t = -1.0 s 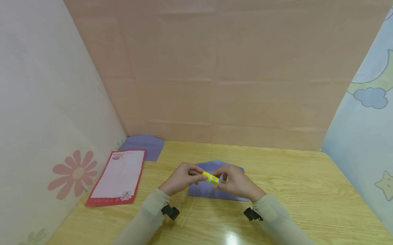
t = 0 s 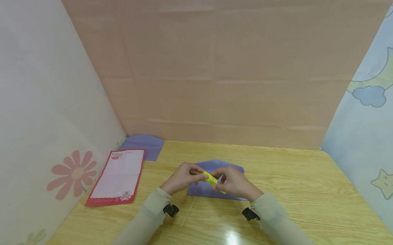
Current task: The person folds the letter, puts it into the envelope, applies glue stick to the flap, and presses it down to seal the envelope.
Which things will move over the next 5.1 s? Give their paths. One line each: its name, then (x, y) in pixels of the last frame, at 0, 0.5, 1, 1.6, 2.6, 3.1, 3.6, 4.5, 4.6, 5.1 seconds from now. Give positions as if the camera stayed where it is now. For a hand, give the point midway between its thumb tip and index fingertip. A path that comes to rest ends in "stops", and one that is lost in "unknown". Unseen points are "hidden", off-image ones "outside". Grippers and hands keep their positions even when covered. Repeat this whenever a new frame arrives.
yellow glue stick: (214, 182) (234, 172) (253, 167) (259, 165) stops
yellow glue stick cap: (206, 176) (233, 163) (256, 159) (261, 159) stops
purple envelope: (213, 189) (213, 189) (213, 189) (213, 189) (217, 185) (215, 183) stops
left hand: (211, 178) (202, 175) (201, 178) (202, 178) (202, 184) (207, 187) (210, 188) (217, 189) (211, 187) (204, 186)
right hand: (214, 186) (236, 172) (258, 166) (264, 168) (237, 180) (227, 187) (224, 188) (227, 187) (230, 187) (238, 185)

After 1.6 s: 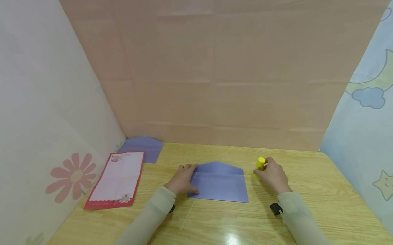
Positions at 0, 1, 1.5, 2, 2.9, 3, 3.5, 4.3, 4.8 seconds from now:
left hand: (201, 181) (201, 186) (206, 189) (210, 190) (216, 191) (211, 189) (204, 189) (212, 192) (204, 190)
right hand: (264, 170) (237, 182) (227, 189) (224, 190) (227, 189) (230, 189) (238, 187) (225, 192) (234, 192)

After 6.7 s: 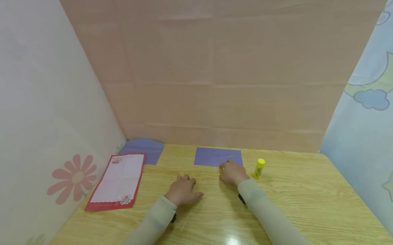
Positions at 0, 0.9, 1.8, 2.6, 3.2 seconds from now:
red-bordered letter paper: (119, 180) (119, 180) (120, 179) (127, 179) hidden
left hand: (201, 192) (156, 170) (110, 184) (105, 177) unknown
right hand: (224, 174) (227, 175) (233, 182) (233, 179) unknown

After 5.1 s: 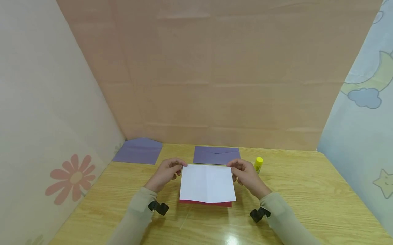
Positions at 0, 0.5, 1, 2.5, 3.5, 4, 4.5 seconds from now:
left hand: (186, 167) (190, 168) (198, 171) (204, 172) (198, 169) (202, 171) (200, 175)
right hand: (233, 169) (232, 169) (223, 172) (220, 174) (222, 180) (221, 185) (225, 185)

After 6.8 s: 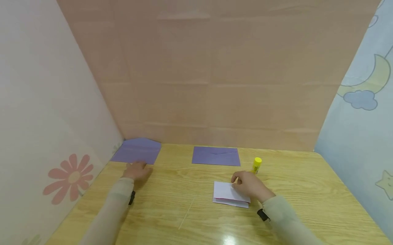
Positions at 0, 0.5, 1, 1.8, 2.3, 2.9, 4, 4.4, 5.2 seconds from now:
purple envelope: (138, 151) (140, 160) (154, 171) (183, 182) (194, 185) (195, 186) (200, 183) (203, 184) (214, 190)
red-bordered letter paper: (231, 194) (229, 193) (230, 188) (234, 185) (234, 185) (235, 186) (236, 173) (236, 165) (220, 153)
left hand: (149, 166) (156, 178) (174, 190) (204, 211) (211, 209) (187, 190) (189, 192) (191, 191) (200, 194)
right hand: (237, 188) (235, 192) (240, 190) (245, 187) (245, 187) (245, 186) (248, 164) (250, 163) (236, 156)

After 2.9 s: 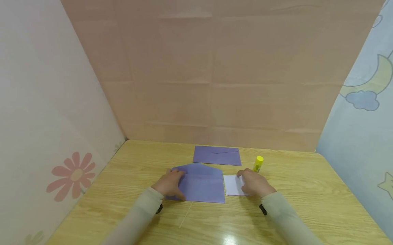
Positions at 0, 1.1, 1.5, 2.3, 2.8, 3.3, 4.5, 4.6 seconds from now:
purple envelope: (196, 184) (201, 182) (204, 183) (215, 189) (216, 191) (217, 191) (213, 170) (213, 170)
red-bordered letter paper: (236, 185) (238, 172) (237, 165) (221, 152) (216, 169) (213, 172) hidden hidden
left hand: (188, 189) (190, 191) (192, 190) (201, 193) (203, 192) (204, 187) (199, 176) (199, 177)
right hand: (246, 185) (249, 164) (251, 162) (237, 156) (230, 166) (221, 177) (224, 167) (224, 169)

